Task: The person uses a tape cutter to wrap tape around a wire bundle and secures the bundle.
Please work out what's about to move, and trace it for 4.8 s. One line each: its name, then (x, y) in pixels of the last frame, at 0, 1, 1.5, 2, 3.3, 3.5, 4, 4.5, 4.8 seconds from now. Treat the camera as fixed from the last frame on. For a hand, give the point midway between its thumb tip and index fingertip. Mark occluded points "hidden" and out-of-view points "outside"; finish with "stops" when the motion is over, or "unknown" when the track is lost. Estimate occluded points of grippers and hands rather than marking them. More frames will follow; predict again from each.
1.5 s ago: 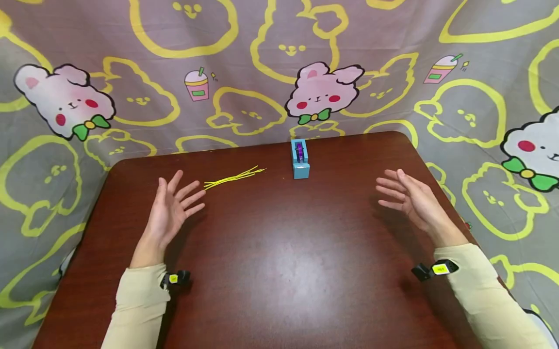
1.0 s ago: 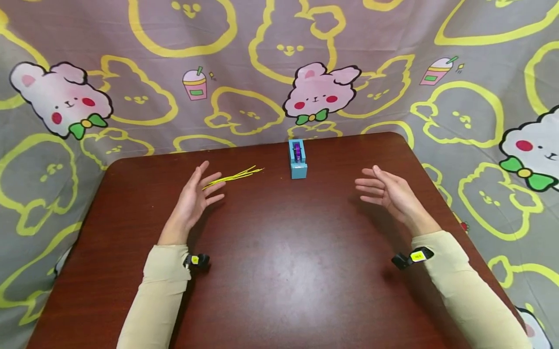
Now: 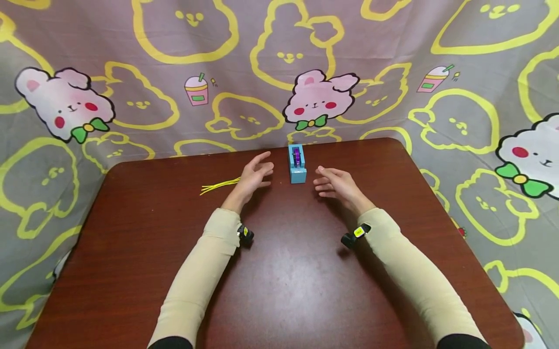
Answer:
left hand: (271, 159) (293, 159) stops
right hand: (318, 170) (299, 167) (298, 168) (298, 167) (298, 160) (297, 161) (298, 165) stops

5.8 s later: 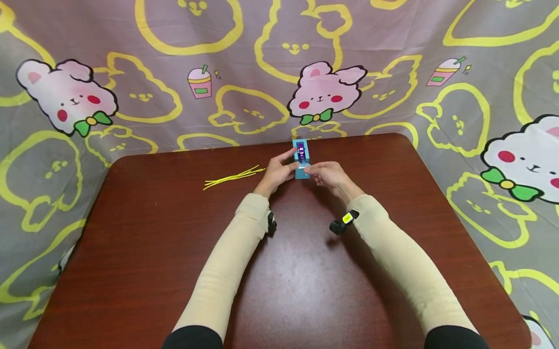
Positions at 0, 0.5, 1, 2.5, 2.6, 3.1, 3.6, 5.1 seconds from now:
translucent purple tape strip: (303, 166) (304, 167) (304, 169) (306, 172) (306, 173) (306, 175) (307, 177) (311, 185)
right hand: (304, 171) (305, 172) (306, 176) (308, 182) (308, 182) (307, 184) (309, 189) (314, 203)

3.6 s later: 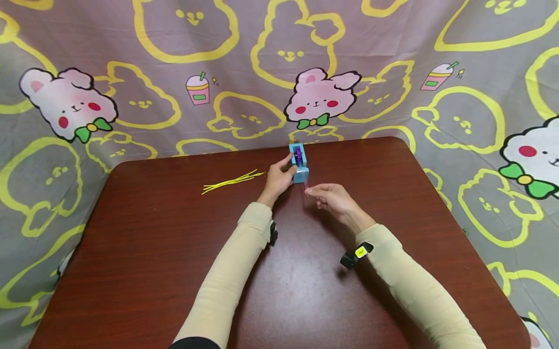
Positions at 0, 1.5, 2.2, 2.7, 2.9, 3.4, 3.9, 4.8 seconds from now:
translucent purple tape strip: (304, 180) (307, 188) (308, 190) (309, 191) (309, 192) (310, 194) (311, 195) (311, 201)
right hand: (306, 192) (311, 205) (312, 209) (313, 212) (313, 213) (315, 216) (315, 220) (316, 229)

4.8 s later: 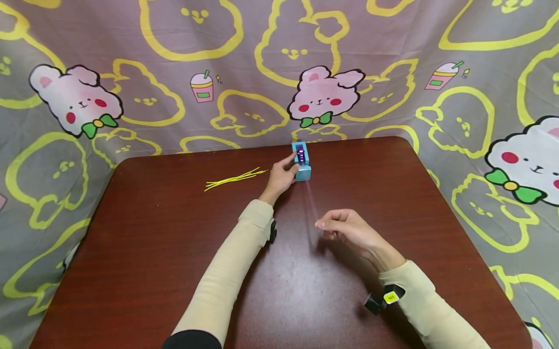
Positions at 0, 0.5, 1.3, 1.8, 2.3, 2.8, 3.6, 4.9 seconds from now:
left hand: (298, 157) (298, 157) (281, 157) (224, 171) (225, 174) (228, 179) stops
right hand: (317, 227) (318, 231) (322, 239) stops

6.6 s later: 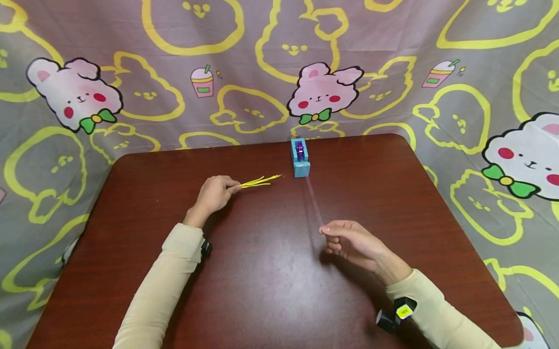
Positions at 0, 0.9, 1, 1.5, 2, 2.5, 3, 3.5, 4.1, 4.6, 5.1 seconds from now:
yellow wire bundle: (246, 184) (289, 203) (293, 206) (312, 217) (316, 224) (318, 229) stops
left hand: (240, 188) (282, 207) (287, 209) (305, 219) (309, 228) stops

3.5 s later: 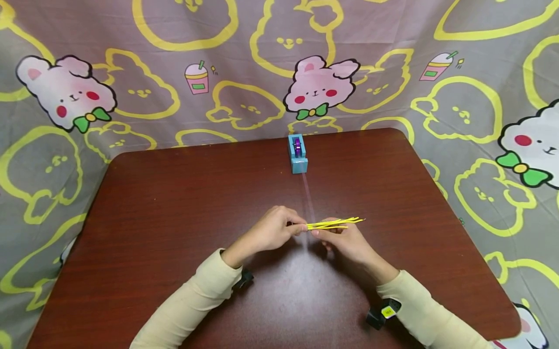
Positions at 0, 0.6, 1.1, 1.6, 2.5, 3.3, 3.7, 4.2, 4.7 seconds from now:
left hand: (307, 230) (308, 230) (308, 228) (307, 228) (304, 229) (306, 227) (299, 220) (304, 227) (303, 231)
right hand: (313, 231) (315, 240) (314, 231) (321, 220) (323, 234) (324, 230) (321, 228) (326, 219) (325, 219)

